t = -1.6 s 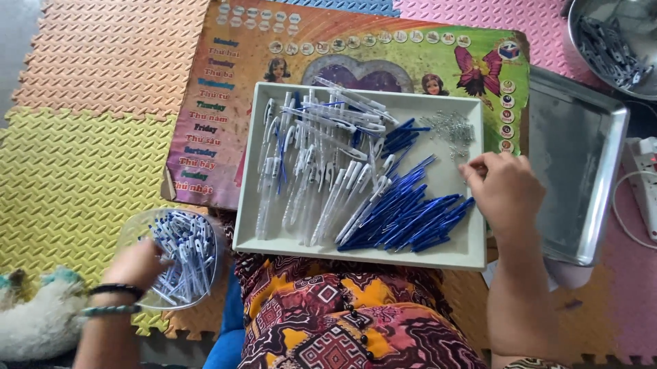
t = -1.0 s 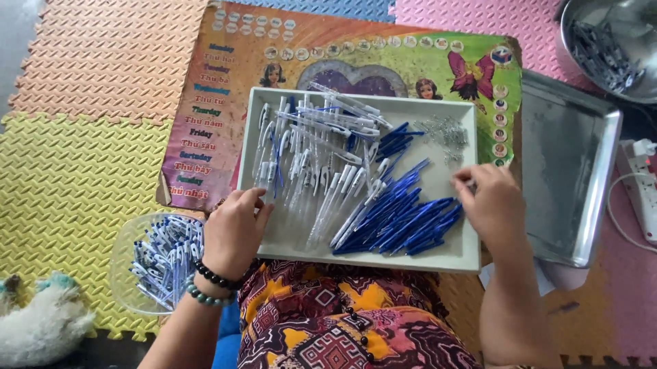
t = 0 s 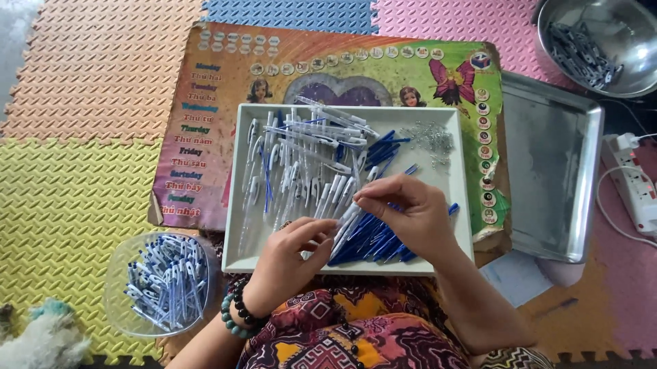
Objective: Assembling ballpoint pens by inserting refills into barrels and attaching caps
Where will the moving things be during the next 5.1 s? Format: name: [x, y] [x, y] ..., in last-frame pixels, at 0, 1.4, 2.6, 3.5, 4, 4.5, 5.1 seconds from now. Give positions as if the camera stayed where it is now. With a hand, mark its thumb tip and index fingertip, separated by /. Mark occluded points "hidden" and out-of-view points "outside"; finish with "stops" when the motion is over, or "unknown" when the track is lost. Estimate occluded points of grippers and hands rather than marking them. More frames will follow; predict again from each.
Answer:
clear pen barrel with white clip: [340, 222] [312, 210] [324, 217] [303, 213] [344, 227] [342, 225] [349, 229]
thin blue ink refill: hidden [383, 180] [318, 220] hidden hidden hidden hidden
blue pen cap: hidden hidden [338, 147] [339, 157] [380, 184] [373, 188] [380, 194]
left hand: [331, 242]/[339, 227] [300, 222]/[310, 202] [308, 228]/[322, 206] [292, 229]/[300, 208] [331, 240]/[340, 221] [328, 239]/[340, 219] [336, 249]/[350, 230]
right hand: [362, 205]/[363, 196] [418, 180]/[415, 178] [365, 181]/[358, 178] [343, 156]/[339, 153] [391, 179]/[393, 164] [379, 185]/[382, 171] [386, 194]/[388, 184]

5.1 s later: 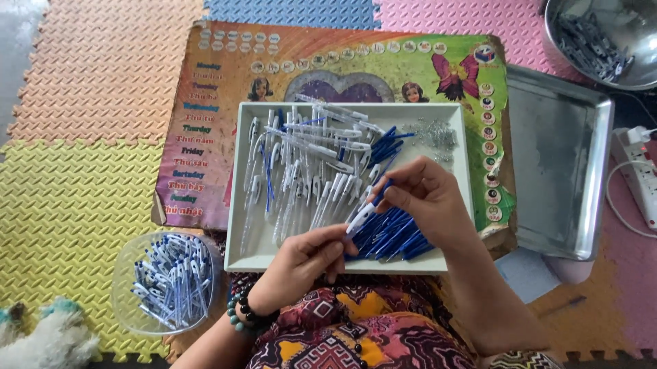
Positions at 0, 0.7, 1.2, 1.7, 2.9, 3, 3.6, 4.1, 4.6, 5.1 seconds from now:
clear pen barrel with white clip: [302, 142] [302, 142] [302, 142] [302, 142] [302, 142] [302, 142] [303, 146] [300, 148] [288, 158] [314, 190]
left hand: [338, 248]/[352, 229] [340, 244]/[354, 220] [343, 242]/[358, 221] [176, 239]/[178, 213] [195, 190]/[189, 183] [234, 182]/[228, 176] [293, 151]/[303, 142] [282, 152]/[298, 147] [299, 193]/[291, 169] [318, 216]/[314, 195]
right hand: [388, 192]/[390, 182] [379, 197]/[376, 185] [385, 196]/[382, 200] [491, 139]/[494, 120] [434, 163]/[435, 161] [435, 162]/[435, 159] [429, 155]/[433, 152] [438, 156]/[437, 155] [408, 157]/[410, 153] [387, 164]/[393, 159]

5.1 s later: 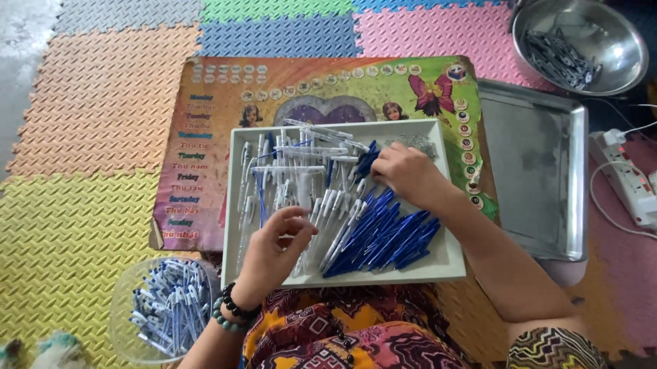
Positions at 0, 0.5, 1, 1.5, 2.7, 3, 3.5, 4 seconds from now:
clear pen barrel with white clip: [303, 205] [343, 229] [345, 236] [304, 221] [294, 214] [297, 216] [303, 215] [306, 215]
thin blue ink refill: hidden hidden hidden hidden hidden hidden [372, 184] [424, 145]
left hand: [309, 231]/[304, 211] [338, 257]/[345, 237] [338, 260]/[345, 241] [307, 247]/[310, 225] [300, 241]/[300, 216] [303, 242]/[303, 216] [305, 243]/[307, 217] [309, 245]/[310, 218]
right hand: [374, 178]/[379, 173] [367, 197]/[366, 187] [367, 217]/[362, 212] [473, 135]/[494, 119] [423, 174]/[422, 170] [403, 190]/[399, 181] [379, 182]/[371, 179] [440, 146]/[443, 141]

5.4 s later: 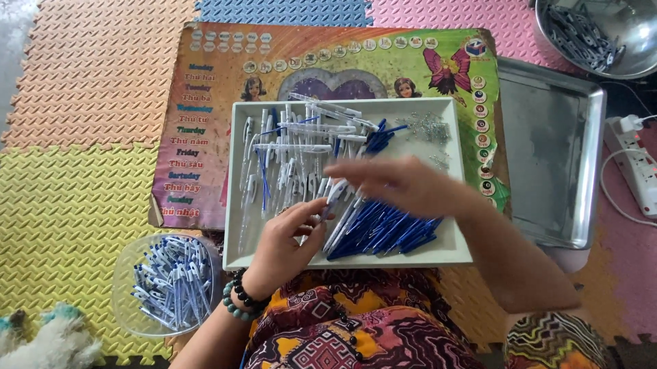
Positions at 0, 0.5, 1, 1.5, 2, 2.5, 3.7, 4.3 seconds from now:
clear pen barrel with white clip: [325, 207] [315, 200] [336, 209] [351, 207] [346, 203] [343, 203] [339, 202] [344, 205]
blue pen cap: [390, 131] [389, 137] [376, 162] [383, 165] [384, 175] [381, 183] hidden hidden
left hand: [321, 225]/[331, 198] [312, 222]/[314, 196] [332, 229]/[338, 203] [340, 231]/[348, 205] [332, 224]/[340, 205] [328, 218]/[338, 205] [319, 209]/[333, 197] [329, 216]/[339, 205]
right hand: [373, 152]/[352, 146] [400, 136]/[404, 132] [377, 164]/[376, 141] [377, 174]/[390, 151] [394, 176]/[398, 168] [385, 184]/[385, 176] [375, 183]/[377, 199] [382, 178]/[384, 208]

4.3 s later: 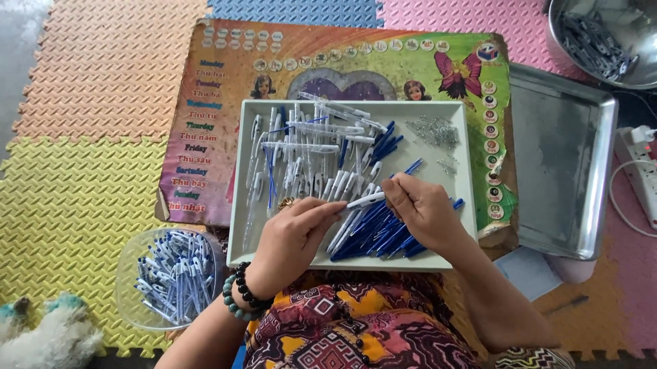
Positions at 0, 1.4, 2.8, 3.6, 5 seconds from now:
clear pen barrel with white clip: [253, 209] [254, 201] [306, 219] [308, 207] [332, 211]
thin blue ink refill: hidden [305, 123] [305, 123] [357, 173] [356, 186]
left hand: [336, 216]/[346, 205] [261, 202]/[256, 194] [306, 224]/[309, 207] [303, 214]/[308, 195] [327, 218]/[336, 199]
right hand: [390, 180]/[391, 210] [415, 181]/[419, 181] [334, 134]/[337, 135] [395, 166]/[394, 163] [380, 170]/[364, 171]

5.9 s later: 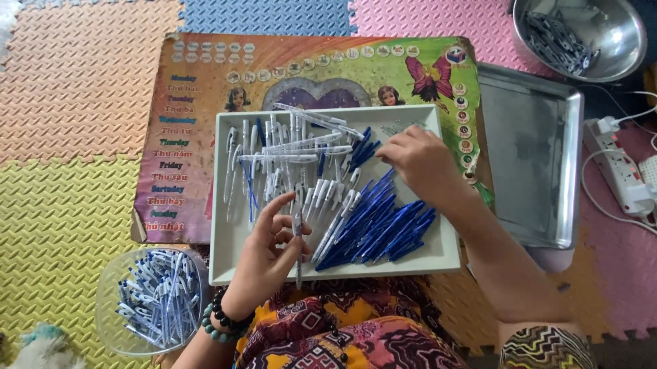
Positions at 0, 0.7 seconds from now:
clear pen barrel with white clip: [298, 234] [304, 221]
blue pen cap: [370, 154] [360, 174]
left hand: [299, 240]/[294, 197] [303, 228]/[308, 206]
right hand: [383, 160]/[378, 152] [363, 179]/[361, 175]

